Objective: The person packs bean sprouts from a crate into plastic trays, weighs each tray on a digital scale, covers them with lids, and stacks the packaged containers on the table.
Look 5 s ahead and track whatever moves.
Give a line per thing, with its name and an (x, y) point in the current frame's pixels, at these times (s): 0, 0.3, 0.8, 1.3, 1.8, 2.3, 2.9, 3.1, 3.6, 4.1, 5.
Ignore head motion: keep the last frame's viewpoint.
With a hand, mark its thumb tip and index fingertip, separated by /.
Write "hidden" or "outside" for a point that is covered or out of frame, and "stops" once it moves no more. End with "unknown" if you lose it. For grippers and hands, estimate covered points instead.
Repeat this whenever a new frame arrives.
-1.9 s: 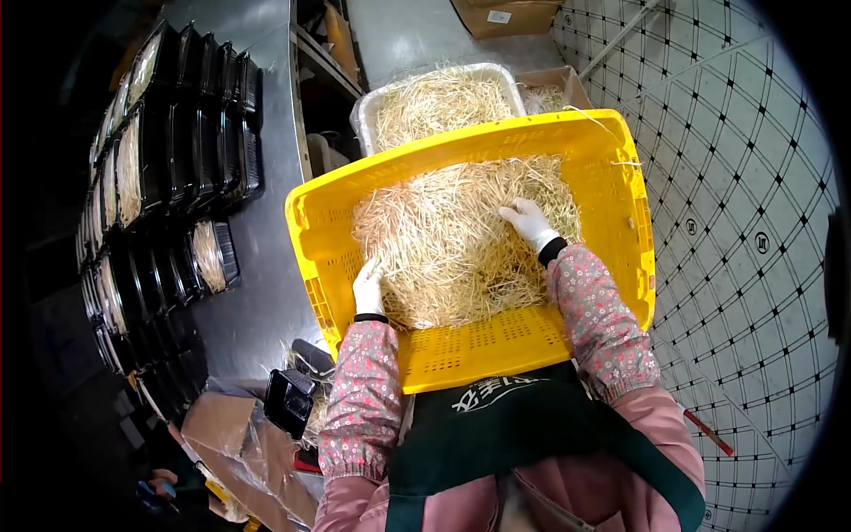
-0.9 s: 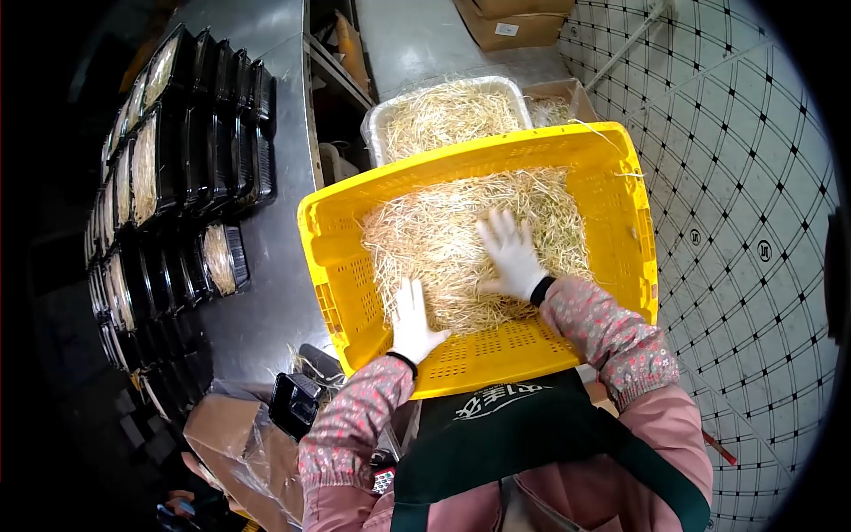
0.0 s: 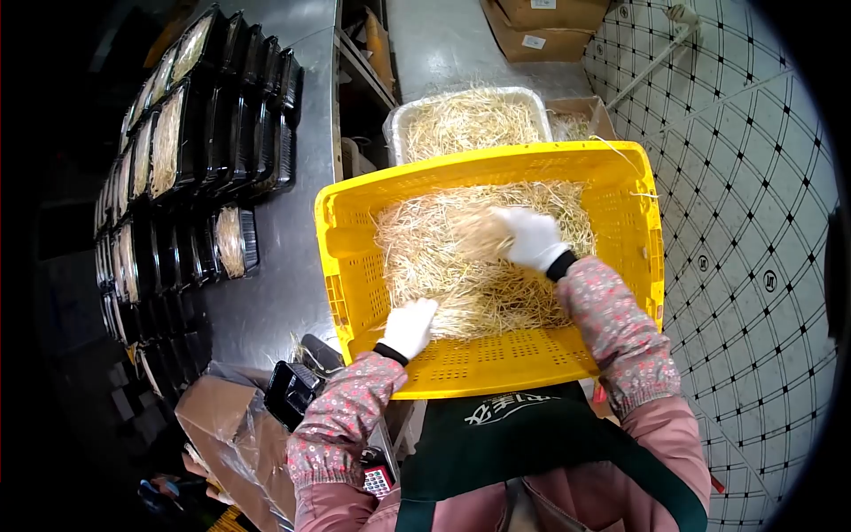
black plastic tray: (293, 392) (293, 392) (293, 392) (293, 392) (293, 392) (293, 392) (293, 386) (292, 409) (272, 500) outside (315, 520)
handful of bean sprouts: hidden hidden (480, 276) (448, 280) (429, 300) (431, 272) (442, 281) (424, 274) (289, 467) (318, 524) (312, 517)
left hand: (428, 330)/(431, 303) (455, 312)/(453, 258) (451, 299)/(448, 287) (432, 319)/(421, 284) (311, 400)/(304, 386) (275, 447)/(261, 449) (292, 415)/(294, 415) (279, 432)/(280, 427) (287, 494)/(259, 499) (323, 527)/outside (321, 516)/(306, 517)
right hand: (503, 236)/(490, 206) (483, 302)/(455, 242) (517, 268)/(510, 262) (473, 281)/(466, 235) (455, 339)/(435, 276) (458, 289)/(441, 234) (465, 293)/(450, 244) (453, 292)/(437, 235) (297, 459)/(277, 455) (328, 511)/(314, 514) (288, 504)/(285, 499)

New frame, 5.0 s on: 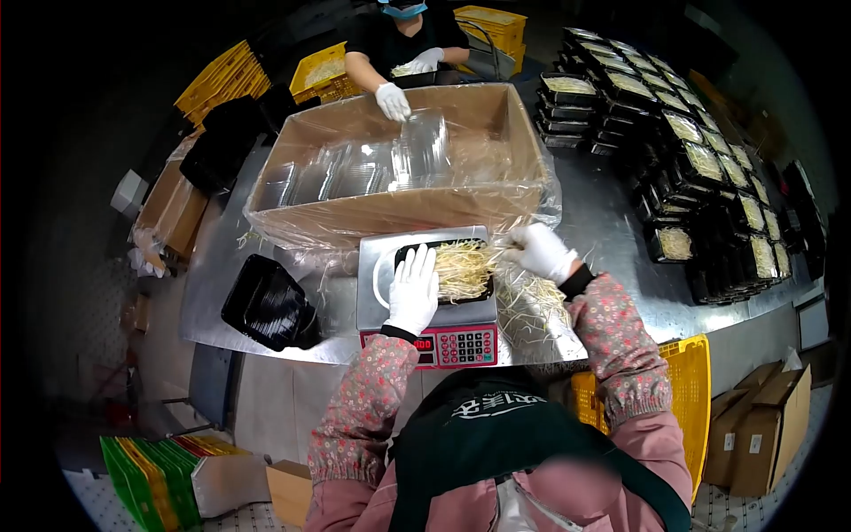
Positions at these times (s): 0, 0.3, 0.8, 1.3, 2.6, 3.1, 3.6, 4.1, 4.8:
clear plastic lid: hidden hidden hidden hidden hidden (474, 157) (476, 162) (406, 216) (437, 271)
handful of bean sprouts: (455, 270) (444, 271) (445, 273) (451, 271) hidden (447, 269) (438, 275) stops
left hand: (435, 276)/(432, 250) (384, 269)/(377, 239) (434, 266)/(423, 238) (436, 275)/(433, 252) (442, 269)/(437, 257) (435, 273)/(429, 249) (379, 257)/(382, 237) (302, 256)/(357, 246) (389, 257)/(383, 249)
right hand: (506, 253)/(508, 249) (560, 261)/(559, 258) (449, 269)/(463, 231) (477, 275)/(478, 256) (424, 255)/(443, 256) (461, 179)/(465, 179) (486, 162)/(487, 160) (462, 218)/(449, 208) (470, 240)/(468, 230)

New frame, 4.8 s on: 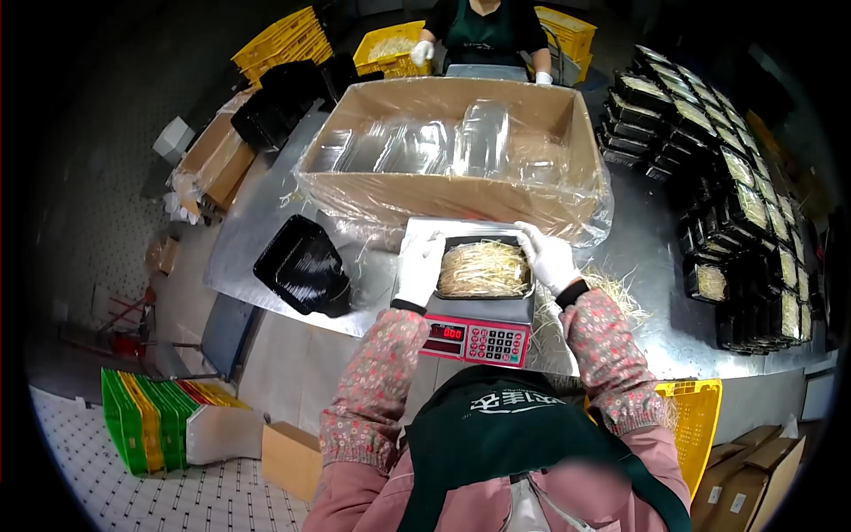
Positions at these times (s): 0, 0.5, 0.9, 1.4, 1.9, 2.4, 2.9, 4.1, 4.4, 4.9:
black plastic tray: (484, 269) (486, 279) (486, 278) (538, 278) (672, 301) (724, 281) stops
black plastic tray: hidden hidden hidden hidden hidden hidden hidden (317, 174) (540, 185) (629, 296)
clear plastic lid: (484, 263) (486, 276) (488, 275) (541, 275) (675, 301) (727, 279) stops
handful of bean sprouts: (484, 269) (486, 278) (487, 278) (539, 277) (672, 302) (727, 279) stops
left hand: (438, 241)/(433, 231) (441, 262)/(443, 245) (441, 286)/(437, 279) (493, 293)/(486, 288) (576, 285)/(576, 278) (476, 271)/(466, 260) (301, 282)/(284, 280) (330, 233)/(309, 231) (531, 232)/(535, 219) (612, 318)/(638, 304)
right hand: (522, 238)/(521, 228) (515, 246)/(516, 248) (529, 271)/(536, 275) (578, 304)/(584, 297) (688, 316)/(688, 313) (707, 296)/(702, 303) (649, 344)/(655, 334) (718, 285)/(732, 298) (700, 335)/(723, 334) outside

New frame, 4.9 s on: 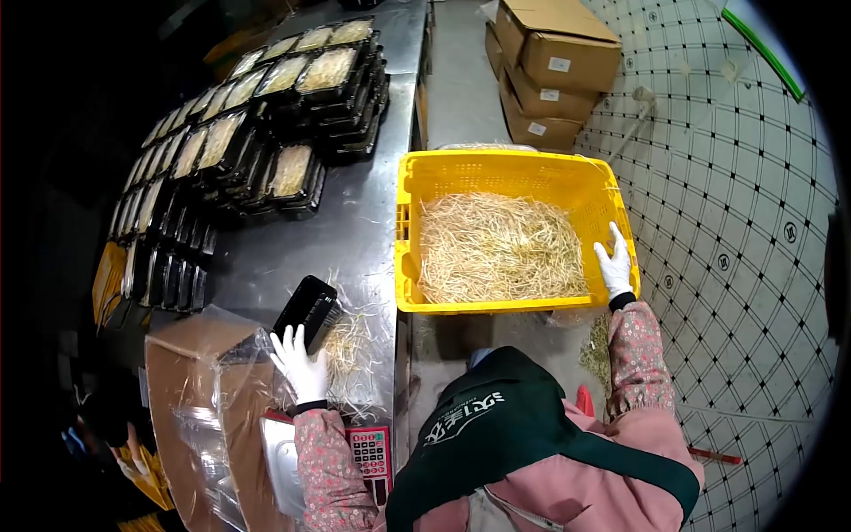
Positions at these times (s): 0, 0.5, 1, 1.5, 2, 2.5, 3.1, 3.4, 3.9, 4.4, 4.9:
left hand: (320, 353)/(301, 327) (458, 281)/(451, 265) (461, 261)/(451, 256) (457, 251)/(447, 249) (459, 265)/(449, 271) (474, 254)/(469, 235) (480, 245)/(470, 229) (479, 241)/(468, 223) (469, 289)/(445, 305) (464, 254)/(470, 270) (443, 255)/(432, 268)
right hand: (595, 246)/(611, 222) (508, 223)/(514, 198) (472, 274)/(468, 248) (462, 237)/(461, 216) (491, 210)/(493, 204) (477, 215)/(476, 212) (434, 236)/(432, 232) (494, 134)/(490, 135) (514, 163)/(509, 159) (490, 284)/(476, 267) (504, 237)/(508, 204)

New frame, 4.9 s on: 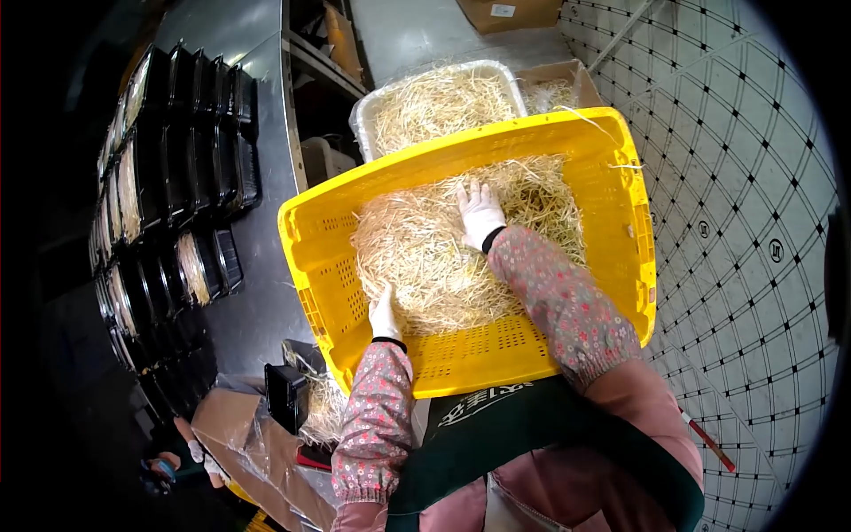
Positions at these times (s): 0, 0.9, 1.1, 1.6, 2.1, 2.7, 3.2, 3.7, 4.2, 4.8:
left hand: (391, 283)/(388, 288) (396, 275)/(379, 273) (381, 291)/(371, 280) (376, 280)/(383, 283) (398, 282)/(398, 275) (380, 290)/(369, 279) (393, 304)/(404, 307) (428, 304)/(394, 265) (427, 306)/(392, 269) (402, 320)/(408, 293)
right hand: (466, 234)/(462, 184) (456, 280)/(422, 259) (477, 221)/(473, 195) (429, 244)/(446, 199) (430, 244)/(431, 237) (465, 219)/(468, 212) (403, 286)/(399, 247) (419, 279)/(414, 232) (453, 281)/(428, 252) (426, 255)/(416, 228)

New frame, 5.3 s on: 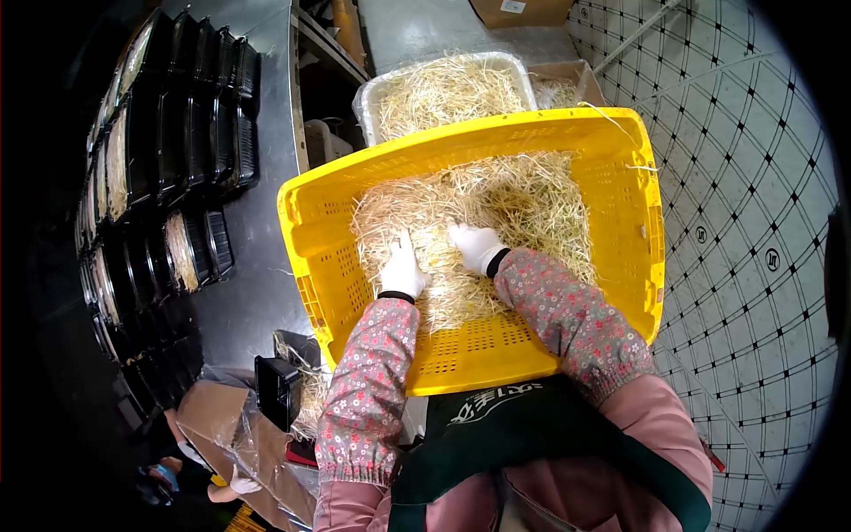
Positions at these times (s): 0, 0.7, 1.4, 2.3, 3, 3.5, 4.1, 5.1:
black plastic tray: (277, 392) (277, 392) (277, 392) (284, 393) (290, 512) (328, 517) (322, 511) (325, 527)
handful of bean sprouts: (436, 253) (414, 246) (394, 280) (402, 257) (291, 501) (322, 509) (320, 504) (324, 525)
left hand: (434, 275)/(405, 228) (396, 298)/(378, 270) (255, 430)/(242, 428) (281, 421)/(284, 417) (299, 514)/(279, 519) (330, 517)/(314, 519) (323, 512)/(311, 512) (320, 530)/(310, 527)
right hand: (466, 251)/(451, 221) (449, 244)/(422, 209) (426, 282)/(395, 242) (432, 277)/(417, 228) (302, 502)/(283, 502) (342, 512)/(320, 513) (305, 492)/(302, 490) (329, 528)/(292, 528)

